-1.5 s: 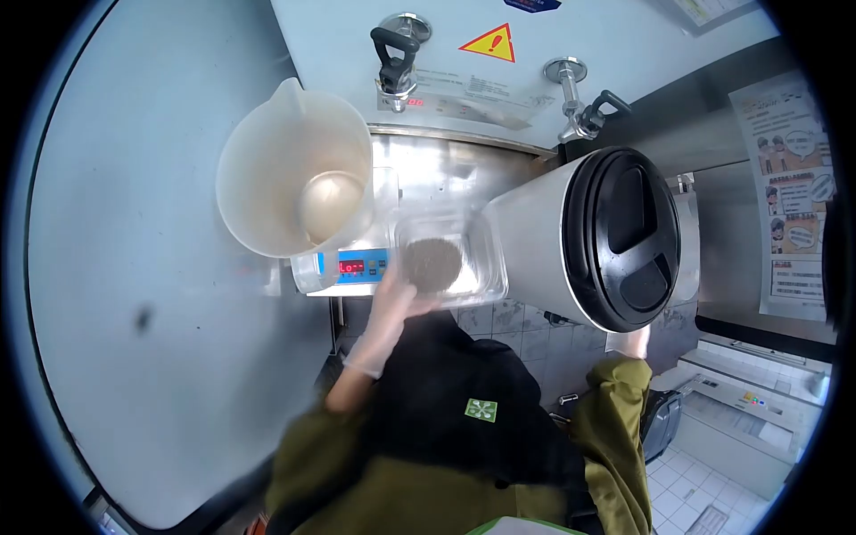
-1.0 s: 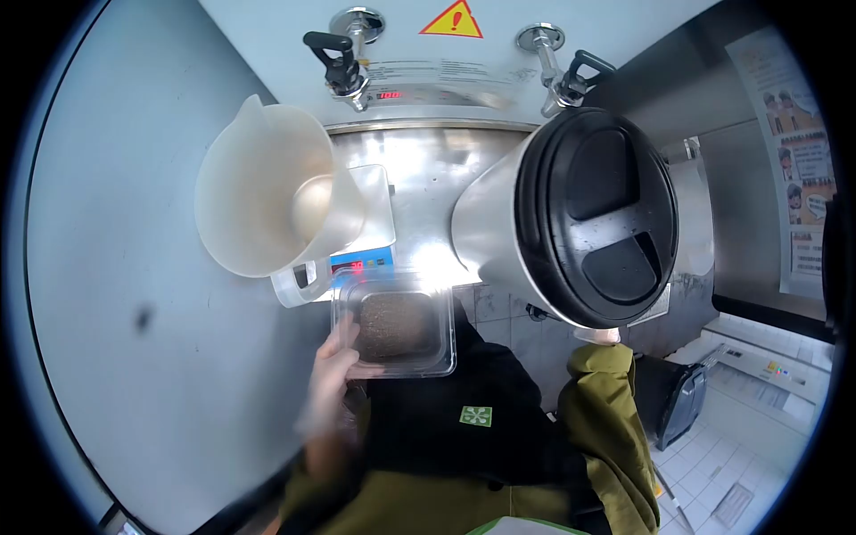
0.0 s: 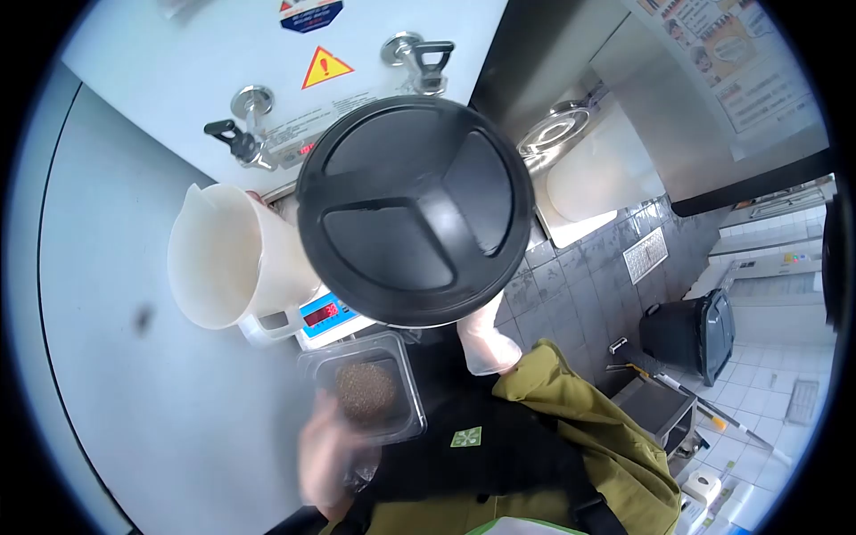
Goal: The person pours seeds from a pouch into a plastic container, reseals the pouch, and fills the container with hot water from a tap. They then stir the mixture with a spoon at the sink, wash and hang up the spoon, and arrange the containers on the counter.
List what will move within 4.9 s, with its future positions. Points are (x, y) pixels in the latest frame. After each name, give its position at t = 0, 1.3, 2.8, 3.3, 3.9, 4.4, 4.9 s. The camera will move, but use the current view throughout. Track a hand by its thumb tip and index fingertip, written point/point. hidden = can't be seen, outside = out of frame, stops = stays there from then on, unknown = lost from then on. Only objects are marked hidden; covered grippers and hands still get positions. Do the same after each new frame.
clear plastic container with seeds: (364, 389) (514, 224) (422, 123) stops
insulated bucket with black lid: (415, 214) (371, 208) (390, 242) stops
black tap handle: (432, 58) (432, 58) (385, 64) stops
left hand: (331, 434)/(320, 395) (485, 216)/(475, 173) (404, 70)/(379, 56) (406, 71)/(379, 58) unknown
right hand: (489, 260)/(479, 241) (546, 237)/(541, 215) (465, 110)/(451, 102) (461, 102)/(450, 103) stops

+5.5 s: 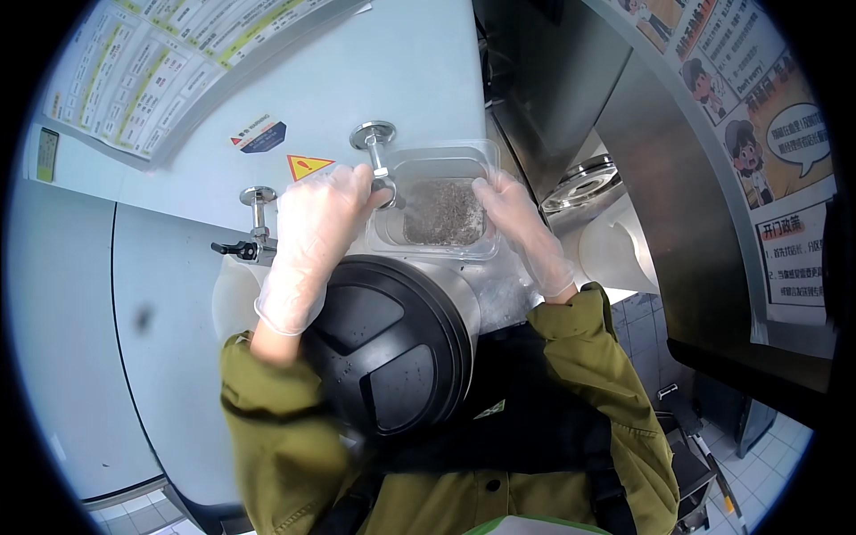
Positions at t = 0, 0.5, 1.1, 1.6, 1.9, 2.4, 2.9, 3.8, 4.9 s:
left hand: (383, 196)/(351, 192) (383, 192)/(351, 193) (382, 196)/(353, 192) (382, 196)/(352, 192) (382, 192)/(350, 192) (382, 192)/(349, 192) (383, 192)/(352, 191) (382, 193)/(351, 191) (332, 432)/(308, 398)
right hand: (478, 185)/(475, 183) (478, 186)/(474, 184) (483, 187)/(478, 186) (482, 191)/(476, 190) (482, 190)/(476, 192) (481, 191)/(476, 194) (481, 191)/(475, 184) (482, 192)/(477, 185) (493, 190)/(488, 170)

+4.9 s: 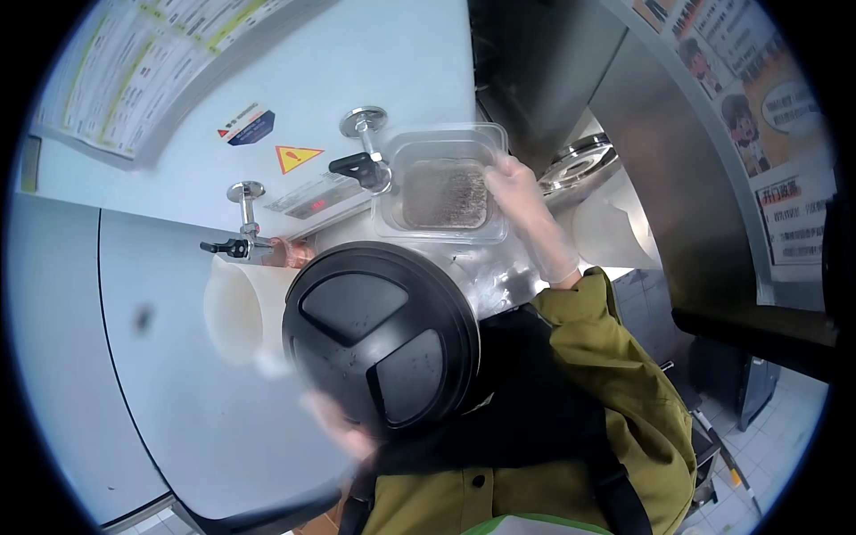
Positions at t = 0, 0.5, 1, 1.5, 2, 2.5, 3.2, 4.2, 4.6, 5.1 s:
clear plastic container with seeds: (443, 187) (493, 179) (528, 230) (554, 340) (685, 388) (783, 329) (815, 236) (803, 129) (791, 134) (796, 125)
insulated bucket with black lid: (381, 337) (370, 300) (369, 305) (369, 279) (369, 279) hidden hidden hidden hidden hidden
left hand: (339, 431)/(310, 397) (315, 384)/(319, 348) (319, 381)/(306, 340) (351, 426)/(316, 413) outside (815, 365)/(811, 370) (813, 226)/(808, 213) unknown
right hand: (487, 173)/(480, 153) (537, 181)/(535, 159) (571, 247)/(572, 225) (599, 343)/(594, 326) (702, 393)/(702, 374) (787, 347)/(788, 337) (820, 246)/(817, 241) unknown

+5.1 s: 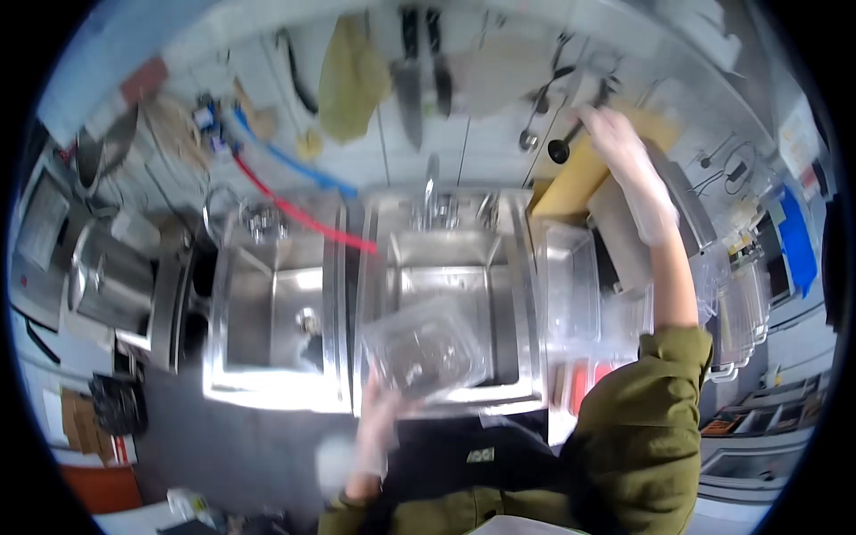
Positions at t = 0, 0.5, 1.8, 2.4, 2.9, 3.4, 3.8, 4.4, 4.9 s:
clear plastic container with seeds: (424, 353) (429, 361) (444, 371) (442, 373) (443, 375) (443, 372) (445, 373) stops
black plastic spoon: (579, 126) (481, 360) (452, 405) (464, 391) (463, 401) (451, 410) (447, 411) (464, 405) (447, 413)
left hand: (401, 393)/(373, 356) (404, 398)/(387, 360) (415, 403)/(401, 367) (416, 409)/(401, 370) (413, 407)/(398, 371) (414, 404)/(401, 368) (416, 407)/(401, 369) (417, 407)/(404, 370) (424, 413)/(418, 378)
right hand: (587, 110)/(576, 120) (481, 366)/(476, 358) (459, 420)/(441, 400) (474, 413)/(460, 396) (473, 419)/(458, 402) (452, 423)/(442, 407) (450, 423)/(441, 410) (468, 414)/(456, 401) (448, 421)/(437, 410)

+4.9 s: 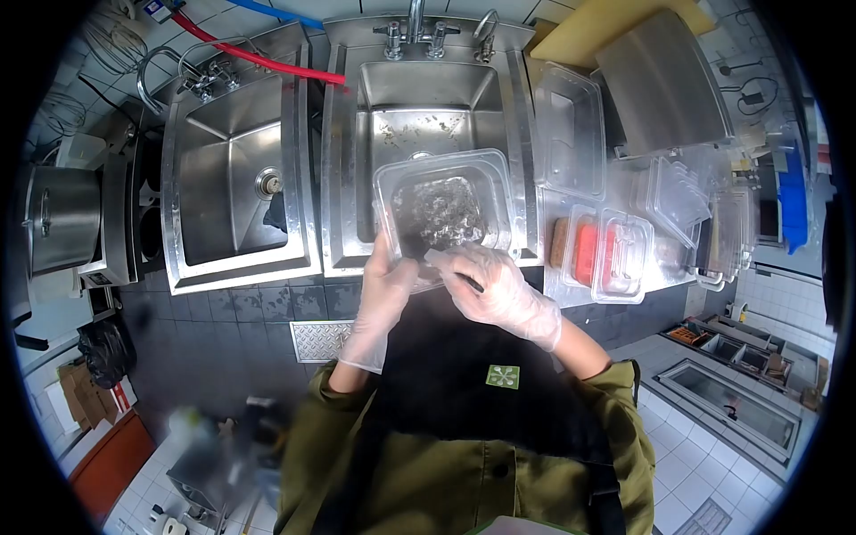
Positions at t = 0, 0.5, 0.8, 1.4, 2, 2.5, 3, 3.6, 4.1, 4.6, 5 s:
black plastic spoon: (444, 263) (427, 256) (424, 239) (437, 241) (441, 266) (467, 269) (453, 246) (469, 246) (466, 261) (451, 270) (454, 245)
left hand: (413, 266)/(403, 219) (406, 260)/(387, 211) (403, 263)/(383, 211) (405, 261)/(390, 213) (404, 264)/(388, 214) (409, 266)/(397, 219) (413, 263)/(404, 223) (409, 265)/(394, 216) (406, 266)/(393, 218) (414, 264)/(400, 216) (415, 266)/(402, 218)
right hand: (448, 274)/(435, 258) (445, 281)/(423, 254) (448, 266)/(420, 242) (450, 257)/(431, 226) (449, 288)/(428, 269) (480, 286)/(461, 266) (466, 273)/(448, 246) (482, 275)/(467, 252) (474, 279)/(461, 261) (462, 293)/(444, 274) (469, 271)/(447, 246)

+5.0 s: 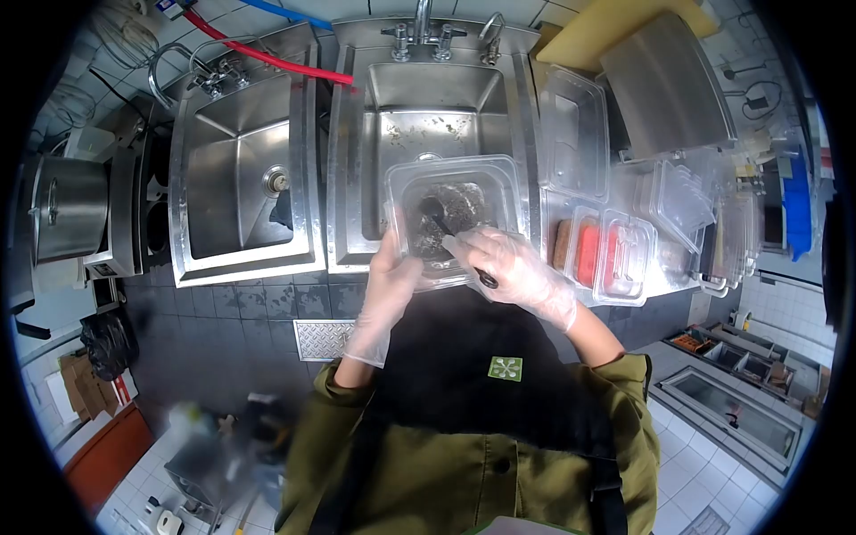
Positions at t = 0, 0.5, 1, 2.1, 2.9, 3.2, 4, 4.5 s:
black plastic spoon: (455, 239) (458, 271) (462, 241) (443, 257) (472, 249) (455, 266) (475, 262) (478, 255)
left hand: (417, 261)/(405, 213) (416, 263)/(399, 214) (422, 264)/(413, 218) (407, 264)/(388, 211) (412, 264)/(398, 217) (411, 268)/(401, 222) stops
right hand: (470, 266)/(448, 240) (465, 284)/(448, 270) (451, 235)/(446, 224) (448, 274)/(435, 255) (471, 260)/(463, 245) (459, 280)/(449, 268) (474, 277)/(470, 256) (476, 271)/(473, 255)

